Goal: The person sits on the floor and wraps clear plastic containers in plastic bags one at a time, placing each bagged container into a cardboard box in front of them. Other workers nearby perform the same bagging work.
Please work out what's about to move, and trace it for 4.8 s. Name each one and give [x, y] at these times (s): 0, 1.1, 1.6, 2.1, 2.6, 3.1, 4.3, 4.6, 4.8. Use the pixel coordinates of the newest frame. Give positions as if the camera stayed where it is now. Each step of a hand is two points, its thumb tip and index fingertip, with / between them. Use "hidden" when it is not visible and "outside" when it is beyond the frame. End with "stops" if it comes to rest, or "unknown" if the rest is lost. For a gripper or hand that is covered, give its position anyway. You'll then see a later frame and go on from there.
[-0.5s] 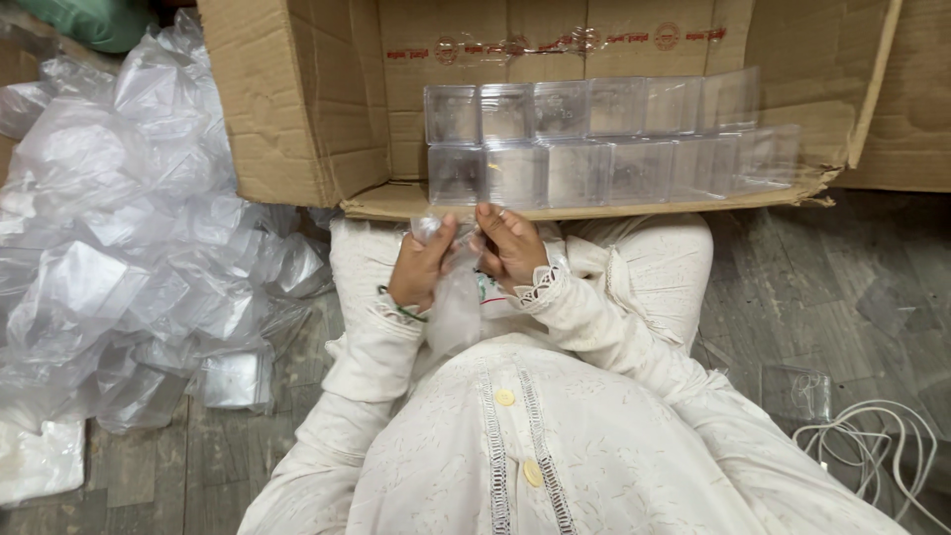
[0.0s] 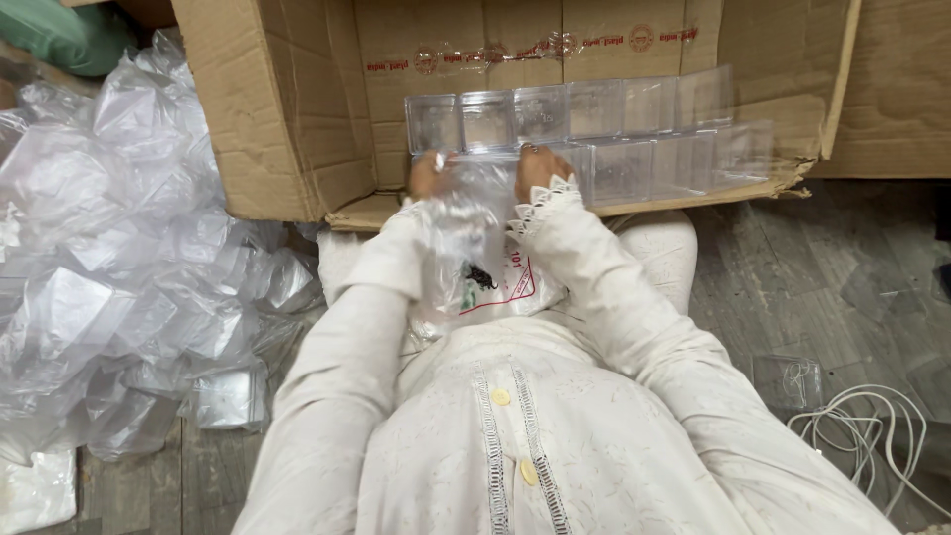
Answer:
clear plastic bag: [468, 230] [336, 328] hidden hidden hidden hidden hidden hidden hidden
clear plastic bag: hidden hidden hidden [422, 297] [439, 298] [452, 294] [473, 302] [483, 311] [520, 230]
clear plastic container: [490, 181] [320, 279] hidden hidden hidden hidden hidden hidden hidden
left hand: [465, 158]/[464, 163] [303, 287]/[332, 305] [266, 237]/[277, 236] [359, 208]/[386, 205] [431, 230]/[426, 243] [449, 231]/[448, 248] [470, 246]/[481, 266] [453, 242]/[471, 244] [504, 161]/[502, 159]
right hand: [527, 167]/[528, 163] [380, 294]/[380, 281] [379, 279]/[379, 251] [414, 272]/[416, 236] [465, 239]/[460, 226] [476, 230]/[479, 239] [498, 238]/[497, 248] [554, 249]/[552, 243] [578, 173]/[580, 167]

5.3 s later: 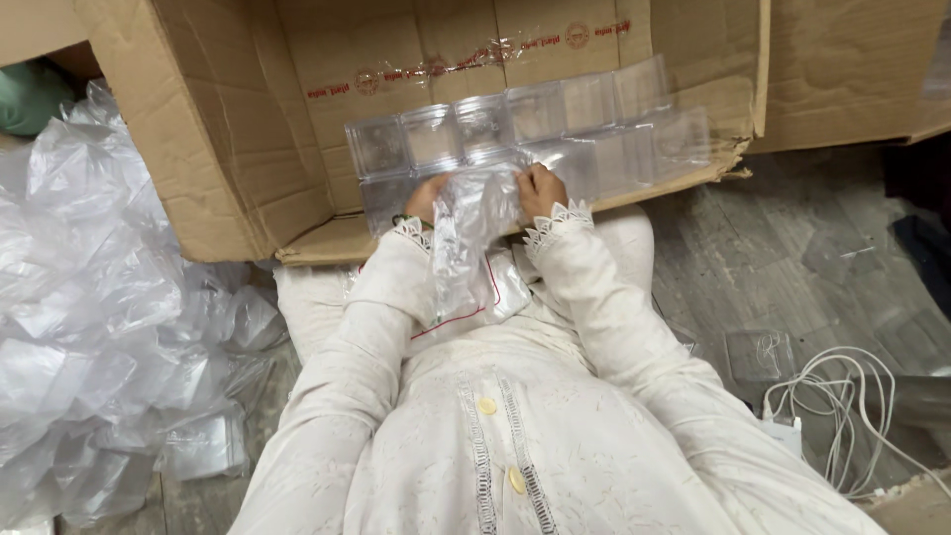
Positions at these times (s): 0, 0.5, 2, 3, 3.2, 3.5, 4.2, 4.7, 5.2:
clear plastic bag: [473, 230] [469, 301] hidden hidden hidden hidden hidden hidden hidden
clear plastic bag: hidden hidden [444, 285] [453, 295] [457, 296] [493, 289] [535, 215] [515, 269] [123, 232]
clear plastic container: [475, 196] [461, 309] hidden hidden hidden hidden hidden hidden hidden
clear plastic container: [505, 181] [505, 181] [505, 181] [505, 181] [505, 181] [505, 181] [535, 190] [507, 276] [115, 221]
left hand: [464, 170]/[473, 168] [432, 311]/[441, 316] [419, 212]/[416, 218] [442, 239]/[446, 235] [435, 240]/[450, 247] [442, 259]/[450, 262] [508, 160]/[513, 168] [482, 260]/[486, 262] [114, 232]/[144, 279]
right hand: [515, 169]/[524, 180] [429, 232]/[431, 229] [438, 285]/[444, 242] [468, 238]/[468, 242] [481, 231]/[479, 242] [556, 249]/[550, 237] [566, 159]/[573, 172] [494, 195]/[494, 206] [387, 270]/[394, 262]

